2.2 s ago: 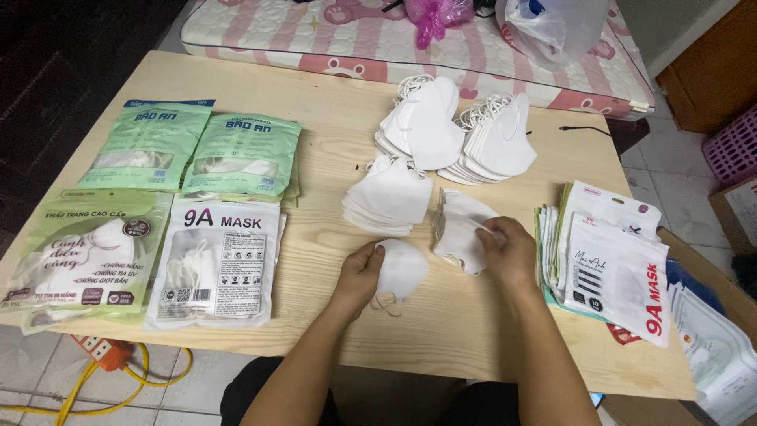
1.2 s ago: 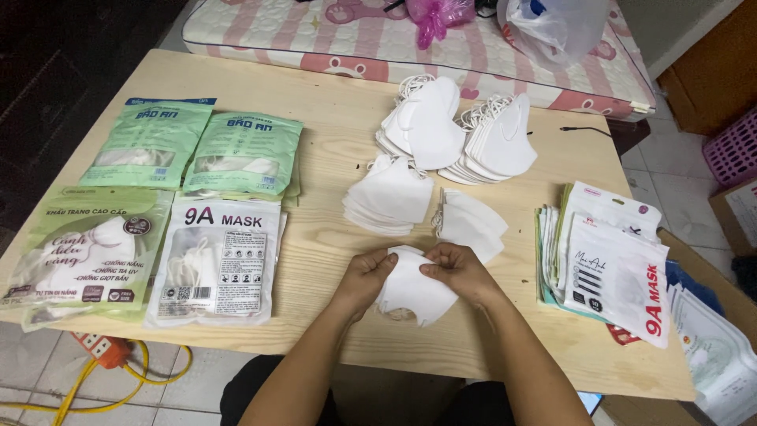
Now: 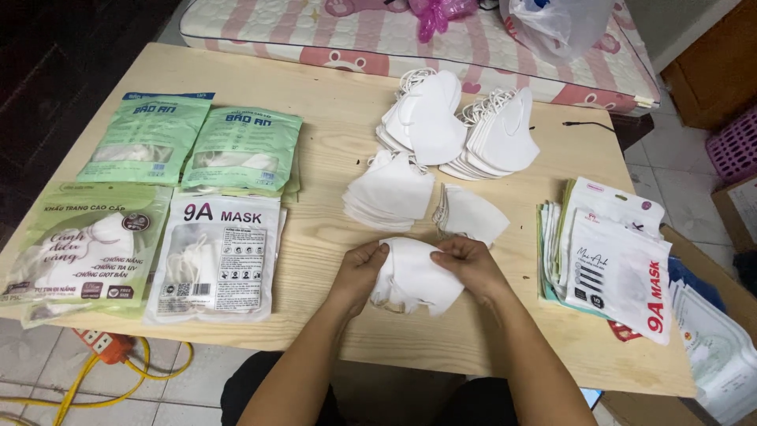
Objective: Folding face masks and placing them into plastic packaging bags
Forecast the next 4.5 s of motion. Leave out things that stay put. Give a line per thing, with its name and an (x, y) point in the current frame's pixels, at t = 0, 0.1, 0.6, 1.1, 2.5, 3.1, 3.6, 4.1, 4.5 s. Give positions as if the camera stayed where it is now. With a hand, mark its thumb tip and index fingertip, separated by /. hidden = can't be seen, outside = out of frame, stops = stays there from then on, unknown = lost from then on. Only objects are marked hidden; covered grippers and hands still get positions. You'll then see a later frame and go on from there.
white face mask: (474, 214) (474, 214) (474, 214) (467, 220) (400, 270) hidden hidden hidden hidden
white face mask: hidden hidden hidden hidden (463, 241) (418, 275) (411, 274) (404, 273) hidden
white face mask: hidden hidden hidden hidden hidden (469, 218) (461, 224) (464, 240) (421, 272)
right hand: (433, 256)/(435, 249) (429, 258)/(431, 251) (466, 220)/(468, 213) (483, 217)/(490, 208) (490, 231)/(489, 222) (427, 260)/(428, 252) (470, 231)/(489, 211) (482, 230)/(488, 224) (426, 260)/(432, 251)

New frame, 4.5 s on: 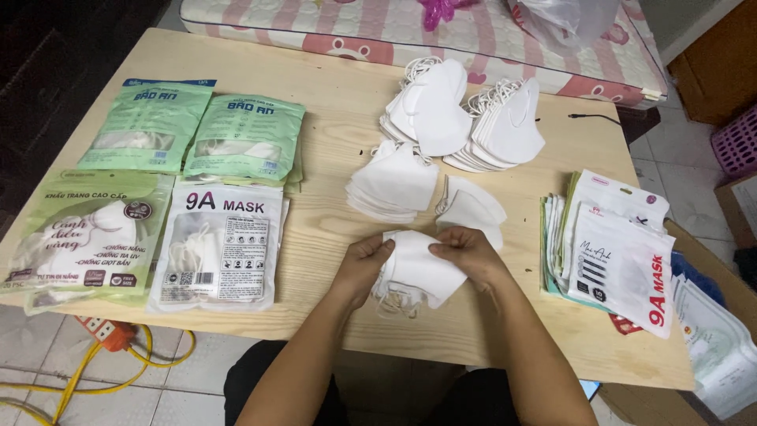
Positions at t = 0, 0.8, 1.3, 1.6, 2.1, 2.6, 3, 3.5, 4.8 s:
white face mask: (472, 207) (461, 223) (445, 257) (428, 266) (417, 267) (417, 267) (407, 265) hidden hidden
white face mask: hidden hidden (472, 202) (472, 202) (472, 202) (467, 207) (470, 232) (429, 263) (427, 271)
right hand: (429, 252)/(435, 243) (473, 220)/(483, 209) (444, 249)/(447, 240) (430, 249)/(431, 243) (428, 233)/(432, 218) (485, 204)/(491, 198) (493, 227)/(498, 215) (440, 253)/(444, 242) (473, 202)/(494, 186)

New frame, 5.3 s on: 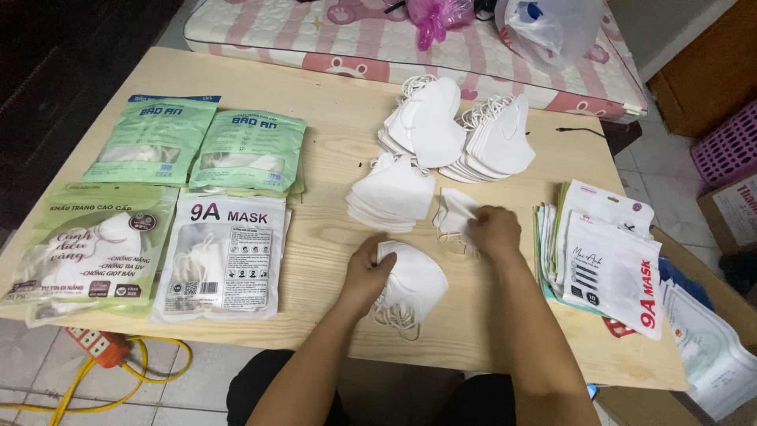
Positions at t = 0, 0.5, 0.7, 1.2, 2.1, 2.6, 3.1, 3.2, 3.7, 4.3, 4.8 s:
stack of white face masks: (410, 280) (406, 291) (409, 284) (413, 284) (406, 289) (407, 270) (418, 266) (416, 268) (419, 268) (421, 278) (420, 278)
white face mask: (458, 214) (440, 269) (427, 275) (417, 278) hidden hidden hidden hidden hidden hidden hidden
white face mask: hidden (463, 211) (463, 211) (463, 211) (438, 258) (411, 262) hidden hidden hidden hidden hidden
left hand: (394, 255)/(390, 237) (391, 257)/(399, 244) (389, 260)/(397, 252) (392, 253)/(395, 256) (391, 253)/(395, 258) (385, 244)/(381, 244) (371, 229)/(394, 232) (374, 230)/(393, 232) (382, 239)/(389, 227) (380, 243)/(394, 235) (416, 258)/(420, 258)
right hand: (470, 222)/(476, 216) (443, 272)/(453, 255) (429, 278)/(438, 260) (448, 236)/(450, 220) (448, 261)/(449, 245) (449, 278)/(435, 240) (433, 288)/(424, 272) (411, 298)/(417, 265) (413, 285)/(423, 247) (417, 288)/(422, 260) (432, 274)/(429, 257)

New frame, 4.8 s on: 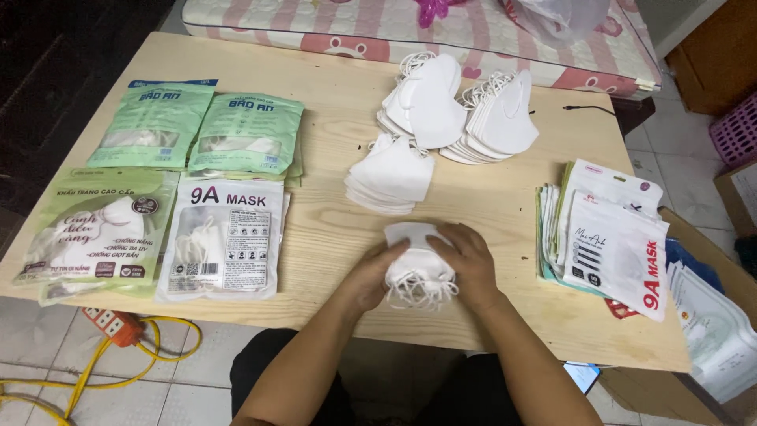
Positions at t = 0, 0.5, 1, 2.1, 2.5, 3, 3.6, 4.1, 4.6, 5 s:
stack of white face masks: (419, 260) (415, 269) (386, 268) (395, 278) stops
left hand: (414, 240)/(419, 240) (415, 264)/(414, 246) (355, 215)/(375, 236) (378, 220)/(389, 237) (378, 221)/(393, 236) (380, 219)/(390, 242) (383, 219)/(390, 239) (383, 220)/(395, 235) stops
right hand: (431, 256)/(428, 240) (422, 266)/(418, 244) (377, 296)/(390, 271) (407, 285)/(406, 261) (412, 274)/(402, 258) (416, 276)/(410, 261) (412, 276)/(408, 254) (412, 275)/(406, 256) (410, 275)/(405, 245) (412, 274)/(407, 242)

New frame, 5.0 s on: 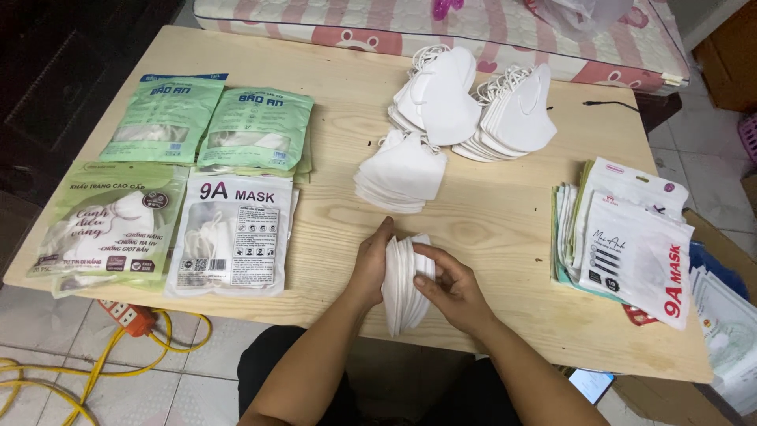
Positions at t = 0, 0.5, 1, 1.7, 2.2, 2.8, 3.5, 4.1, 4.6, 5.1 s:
stack of white face masks: (407, 283) (407, 282) (407, 282) (409, 283) (409, 282) (409, 282) (428, 238) (348, 200) (322, 192) (323, 193)
plastic bag with red 9A MASK print: (636, 259) (636, 259) (636, 259) (636, 259) (636, 259) (636, 259) (636, 259) (637, 253) (634, 247) (438, 277)
left hand: (392, 219)/(406, 232) (392, 219)/(405, 234) (393, 218)/(404, 238) (395, 217)/(402, 239) (394, 218)/(401, 239) (395, 220)/(401, 239) (439, 246)/(432, 238) (357, 211)/(347, 187) (334, 209)/(311, 177) (335, 205)/(318, 183)
right hand: (420, 276)/(416, 243) (419, 272)/(412, 244) (422, 277)/(420, 240) (425, 269)/(423, 237) (426, 269)/(423, 237) (424, 272)/(425, 233) (448, 246)/(463, 219) (633, 299)/(628, 299) (644, 301)/(635, 293) (409, 250)/(431, 224)

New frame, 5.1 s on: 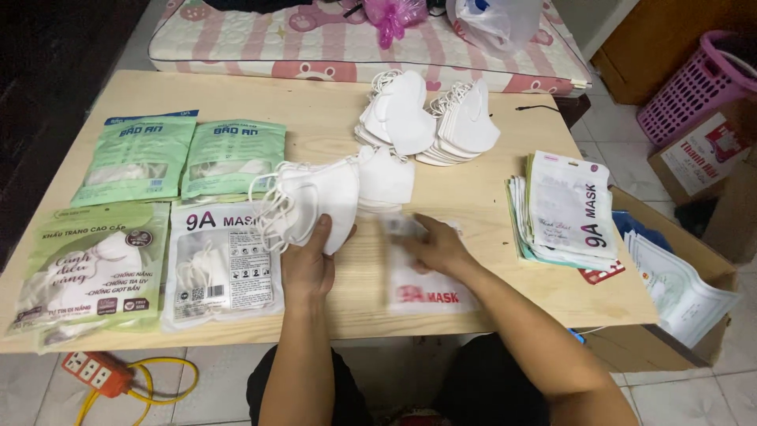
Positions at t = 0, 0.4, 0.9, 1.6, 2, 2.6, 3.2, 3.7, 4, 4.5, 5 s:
stack of white face masks: (313, 205) (414, 255) (494, 239) (483, 258) (484, 258) (426, 283) (421, 282) (389, 269) (397, 282) (401, 282) (425, 289)
plastic bag with red 9A MASK print: (426, 267) (420, 292) (412, 270) (374, 270) (365, 269) (370, 276) (356, 266) (381, 266) (408, 281) (404, 277) (428, 284)
left hand: (327, 214)/(307, 197) (410, 268)/(399, 247) (458, 287)/(434, 251) (440, 304)/(396, 266) (401, 291)/(392, 264) (412, 286)/(405, 276) (388, 276)/(383, 261) (419, 291)/(418, 263) (463, 318)/(444, 280) (386, 281)/(373, 270) (369, 271)/(359, 246)
right hand: (396, 248)/(410, 223) (436, 240)/(428, 230) (499, 243)/(498, 226) (486, 258)/(488, 245) (487, 256)/(490, 243) (433, 279)/(430, 265) (425, 279)/(421, 265) (409, 278)/(411, 270) (420, 272)/(418, 264) (459, 260)/(452, 250) (454, 270)/(453, 258)

